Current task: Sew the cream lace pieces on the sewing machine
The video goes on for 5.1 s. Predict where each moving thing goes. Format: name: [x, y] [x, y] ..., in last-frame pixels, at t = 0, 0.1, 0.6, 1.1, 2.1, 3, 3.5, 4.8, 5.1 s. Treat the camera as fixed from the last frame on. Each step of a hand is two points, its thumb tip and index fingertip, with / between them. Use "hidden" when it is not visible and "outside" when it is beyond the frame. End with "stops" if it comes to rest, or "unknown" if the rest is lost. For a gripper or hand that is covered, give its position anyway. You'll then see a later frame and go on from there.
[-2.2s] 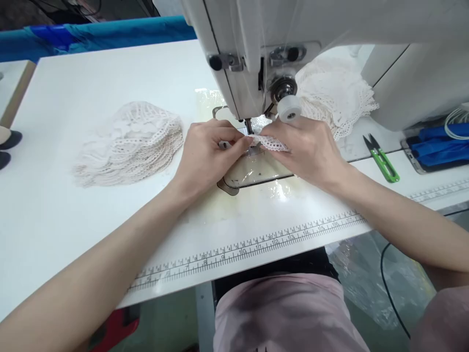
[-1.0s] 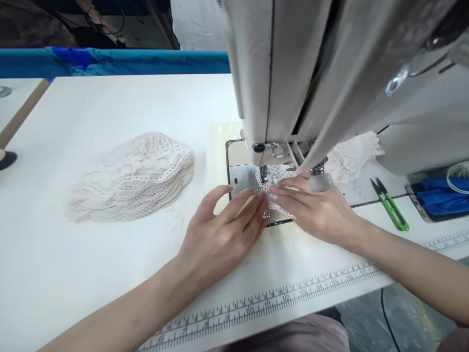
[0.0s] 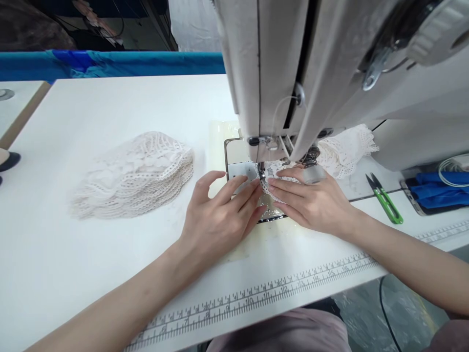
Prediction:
cream lace piece: [272, 182] [272, 181] [271, 180] [269, 175] [271, 172] [280, 194] [282, 199] [241, 182] [240, 182]
left hand: [262, 202]/[268, 193] [261, 202]/[267, 191] [262, 197]/[266, 188] [261, 194]/[263, 186] [260, 193]/[266, 183] [265, 203]/[256, 201] [279, 224]/[286, 204] [261, 204]/[262, 186] [267, 211]/[265, 187]
right hand: [276, 201]/[270, 191] [276, 201]/[271, 189] [276, 199]/[271, 188] [276, 196]/[269, 185] [276, 190]/[270, 181] [283, 179]/[281, 174] [294, 172]/[269, 169] [287, 198]/[270, 200] [294, 194]/[271, 197]

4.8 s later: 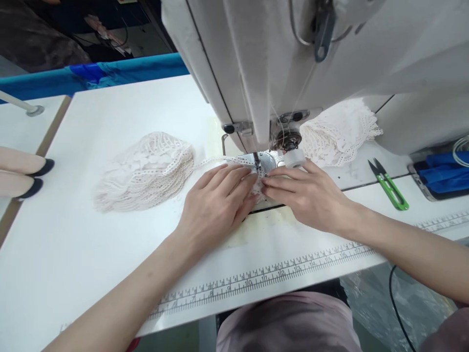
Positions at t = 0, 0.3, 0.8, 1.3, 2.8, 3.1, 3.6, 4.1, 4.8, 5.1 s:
cream lace piece: [234, 174] [234, 174] [234, 174] [236, 174] [238, 174] [235, 177] [233, 175] [235, 169] [230, 164] [231, 163]
left hand: [256, 195]/[256, 177] [262, 201]/[260, 178] [265, 202]/[263, 176] [259, 206]/[263, 190] [255, 200]/[267, 188] [251, 202]/[266, 187] [251, 197]/[265, 182] [250, 190]/[263, 177] [249, 188]/[263, 176] [252, 194]/[265, 181]
right hand: [280, 187]/[265, 190] [287, 183]/[266, 188] [286, 185]/[267, 187] [280, 183]/[265, 182] [275, 187]/[268, 193] [273, 192]/[265, 193] [272, 189]/[264, 189] [269, 188]/[262, 181] [268, 186]/[263, 176] [270, 184]/[262, 175]

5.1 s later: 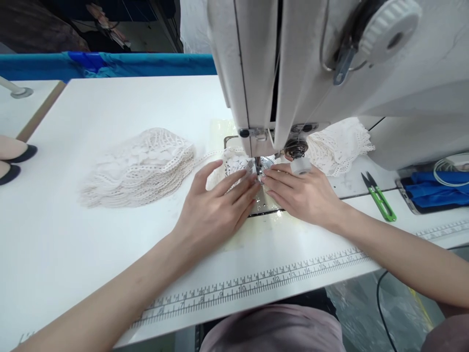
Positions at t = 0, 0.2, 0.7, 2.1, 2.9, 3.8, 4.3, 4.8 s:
cream lace piece: [234, 165] [235, 166] [235, 164] [229, 184] [210, 207] [139, 152] [136, 156] hidden
right hand: [270, 188]/[263, 180] [270, 189]/[263, 180] [270, 187]/[265, 177] [275, 194]/[260, 185] [245, 242]/[237, 225] [161, 133]/[167, 141] [178, 139]/[173, 133] [316, 181]/[306, 180]

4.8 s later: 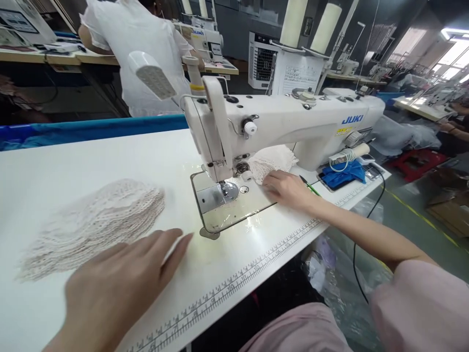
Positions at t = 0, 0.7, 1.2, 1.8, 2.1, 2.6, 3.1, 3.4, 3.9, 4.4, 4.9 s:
cream lace piece: [262, 172] [246, 219] [229, 256] [226, 245] [228, 244] [230, 251] [233, 243] [232, 247] [231, 247] [239, 238] [239, 235]
right hand: [268, 189]/[262, 191] [264, 220]/[265, 225] [256, 218]/[253, 214] [237, 217]/[231, 215] [239, 220]/[230, 217] [238, 224]/[229, 229] [230, 219]/[224, 219] [238, 221]/[238, 226] [243, 233]/[251, 238] [232, 210]/[235, 213] [232, 205]/[228, 206]

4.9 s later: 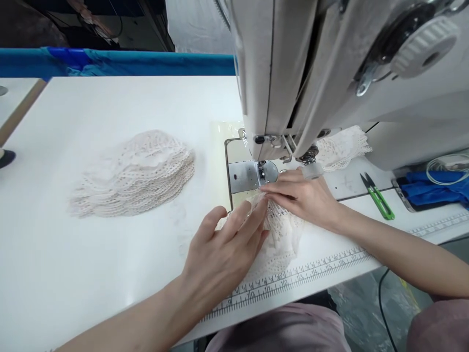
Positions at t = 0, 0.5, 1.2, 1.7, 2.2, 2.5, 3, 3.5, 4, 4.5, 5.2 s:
cream lace piece: [273, 235] [266, 215] [269, 211] [269, 211] [268, 207] [269, 202] [264, 195] [267, 187] [270, 182] [265, 193] [264, 182]
left hand: [265, 226]/[266, 211] [262, 209]/[268, 193] [270, 207]/[268, 189] [269, 208]/[269, 190] [268, 206]/[268, 187] [269, 207]/[268, 186] [251, 228]/[254, 230] [261, 199]/[265, 191] [269, 200]/[249, 222] [256, 212]/[274, 202] [254, 193]/[268, 185]
right hand: [269, 193]/[263, 190] [273, 198]/[269, 186] [275, 192]/[277, 183] [275, 192]/[278, 184] [276, 188]/[277, 180] [278, 186]/[278, 179] [291, 210]/[294, 218] [285, 193]/[277, 196] [285, 193]/[276, 197] [286, 201]/[278, 208] [283, 183]/[273, 189]

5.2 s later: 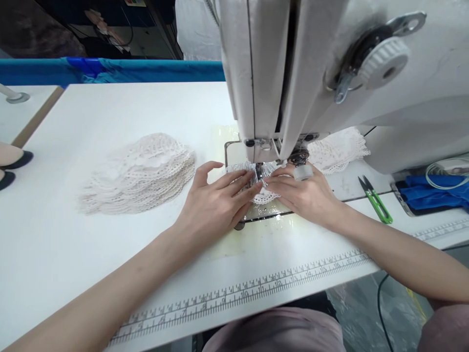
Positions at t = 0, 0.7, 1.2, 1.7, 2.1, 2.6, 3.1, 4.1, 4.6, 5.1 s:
cream lace piece: [260, 184] [260, 180] [257, 187] [259, 179] [254, 174] [253, 169] [250, 165] [258, 193] [243, 176] [253, 201]
left hand: [251, 195]/[264, 186] [259, 186]/[260, 201] [251, 212]/[268, 204] [253, 200]/[268, 190] [256, 207]/[269, 194] [254, 204]/[266, 192] [255, 198]/[265, 187] [247, 196]/[247, 192] [251, 187]/[253, 166] [248, 190]/[257, 184]
right hand: [279, 185]/[270, 191] [266, 189]/[265, 188] [274, 199]/[271, 205] [275, 186]/[267, 191] [270, 197]/[265, 191] [272, 196]/[265, 189] [271, 190]/[264, 183] [280, 187]/[265, 185] [270, 202]/[253, 199] [269, 204]/[268, 208]

